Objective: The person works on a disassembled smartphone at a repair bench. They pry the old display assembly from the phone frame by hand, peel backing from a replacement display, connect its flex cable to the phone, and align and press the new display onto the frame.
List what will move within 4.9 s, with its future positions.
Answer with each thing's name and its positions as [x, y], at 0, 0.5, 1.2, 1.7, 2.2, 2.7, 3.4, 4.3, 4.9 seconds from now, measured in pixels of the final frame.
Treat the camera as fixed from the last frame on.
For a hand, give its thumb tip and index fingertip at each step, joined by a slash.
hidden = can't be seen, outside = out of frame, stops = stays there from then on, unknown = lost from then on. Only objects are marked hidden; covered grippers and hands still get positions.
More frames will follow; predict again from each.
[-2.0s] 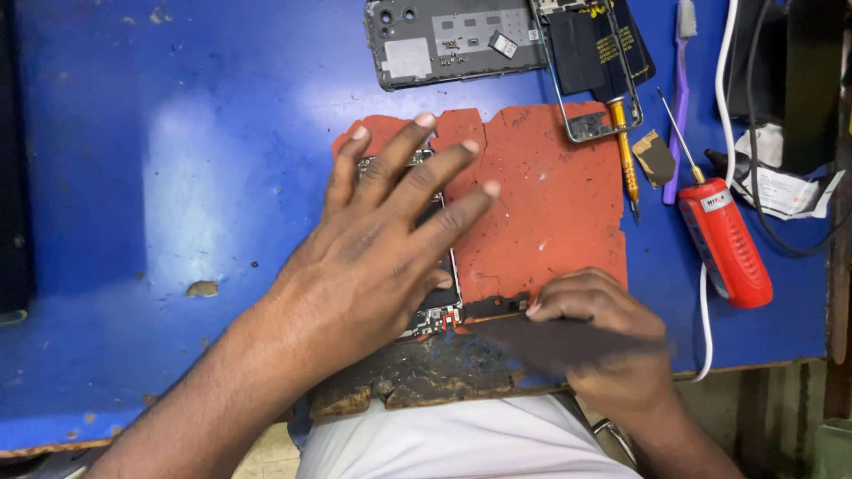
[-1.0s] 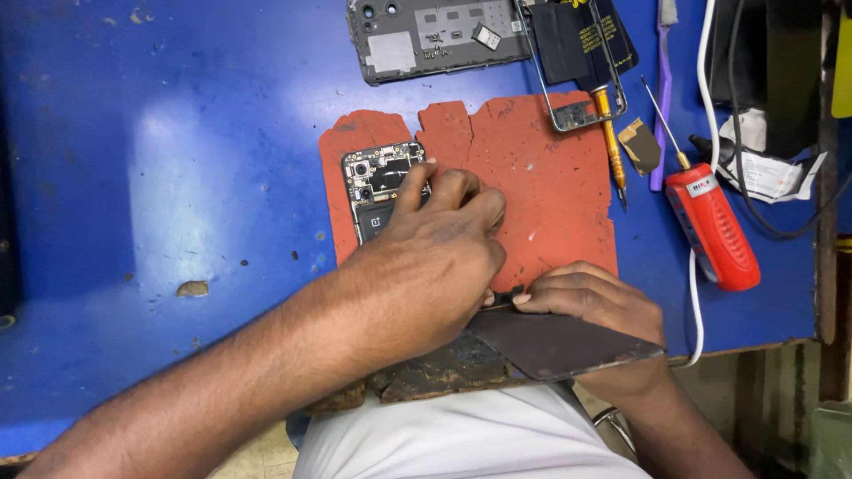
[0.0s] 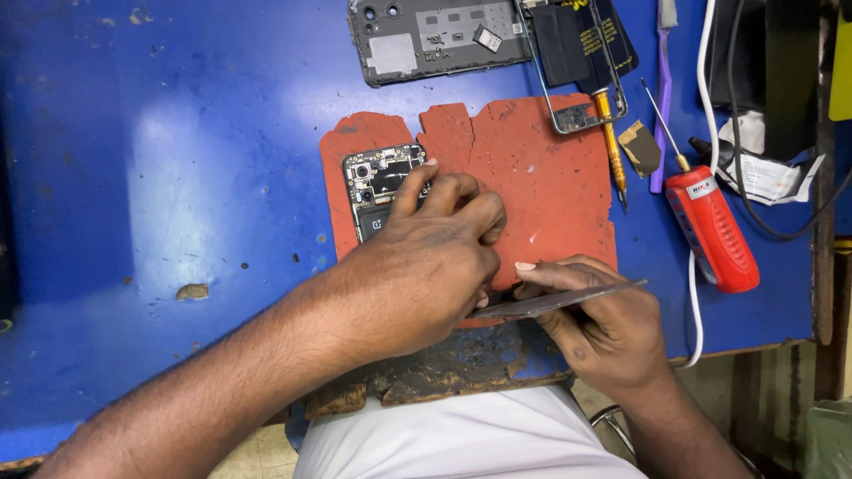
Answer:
black smartphone display panel with flex cable: [555, 301] [556, 301] [558, 289] [554, 282] [545, 264] [511, 240] [473, 217] stops
left hand: [477, 296]/[468, 288] [488, 294]/[469, 291] [466, 297]/[465, 293] [455, 293]/[457, 298] [446, 299]/[470, 288] [471, 323]/[483, 270] [449, 217]/[454, 131] [446, 222]/[457, 124] [436, 207]/[437, 103]
right hand: [526, 305]/[526, 268] [525, 304]/[530, 269] [524, 304]/[531, 267] [523, 301]/[527, 262] [525, 294]/[527, 255] [522, 290]/[524, 253] [514, 300]/[511, 225] [508, 306]/[503, 233] [502, 299]/[502, 233]

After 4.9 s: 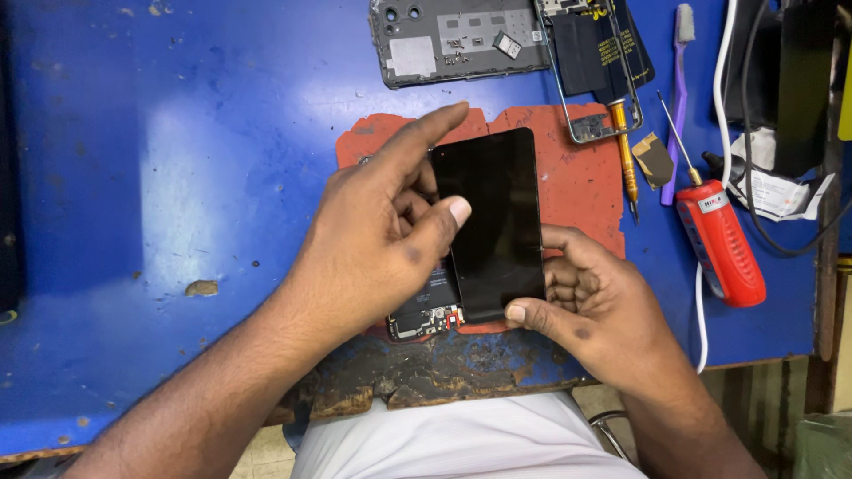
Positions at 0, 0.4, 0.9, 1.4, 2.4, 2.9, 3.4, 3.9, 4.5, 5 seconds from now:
left hand: [452, 213]/[458, 110] [437, 204]/[453, 135] [441, 201]/[456, 141] [440, 201]/[456, 140] [418, 192]/[429, 126] [402, 233]/[411, 178] [362, 232]/[361, 217] [430, 209]/[428, 195] [430, 210]/[422, 197] [416, 205]/[425, 191]
right hand: [511, 307]/[513, 241] [513, 311]/[514, 236] [512, 323]/[517, 233] [513, 309]/[512, 243] [511, 303]/[514, 229] [515, 305]/[517, 230] [523, 311]/[538, 214] [531, 295]/[539, 225] stops

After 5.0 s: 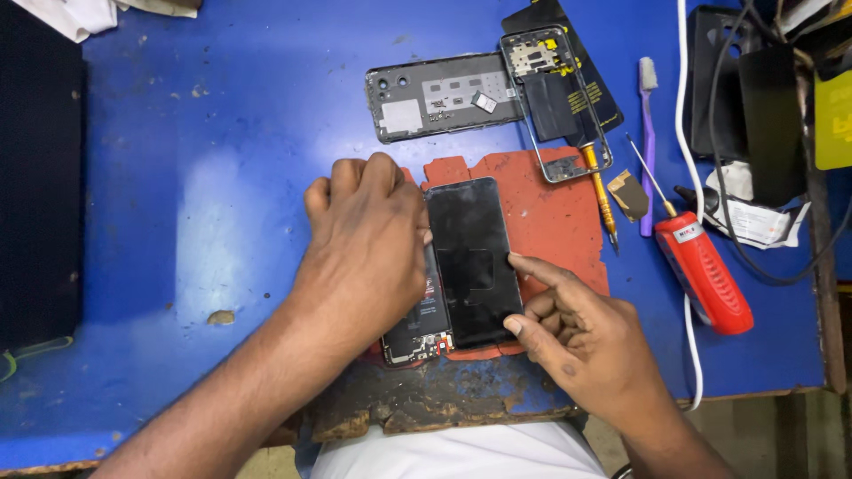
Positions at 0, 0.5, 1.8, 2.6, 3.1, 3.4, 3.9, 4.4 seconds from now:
black smartphone display panel with flex cable: [474, 262] [476, 261] [465, 262] [464, 266] [570, 202] [601, 169] [716, 75] [713, 85]
left hand: [404, 242]/[412, 229] [408, 255]/[415, 230] [420, 367]/[415, 337] [420, 367]/[418, 336] [422, 367]/[416, 339] [420, 365]/[416, 338] [414, 363]/[411, 338] [356, 298]/[357, 267]
right hand: [514, 324]/[518, 260] [514, 323]/[519, 257] [445, 356]/[445, 330] [466, 362]/[460, 277] [654, 247]/[695, 186] [705, 193]/[720, 128] [766, 123]/[815, 61] [781, 195]/[816, 169]

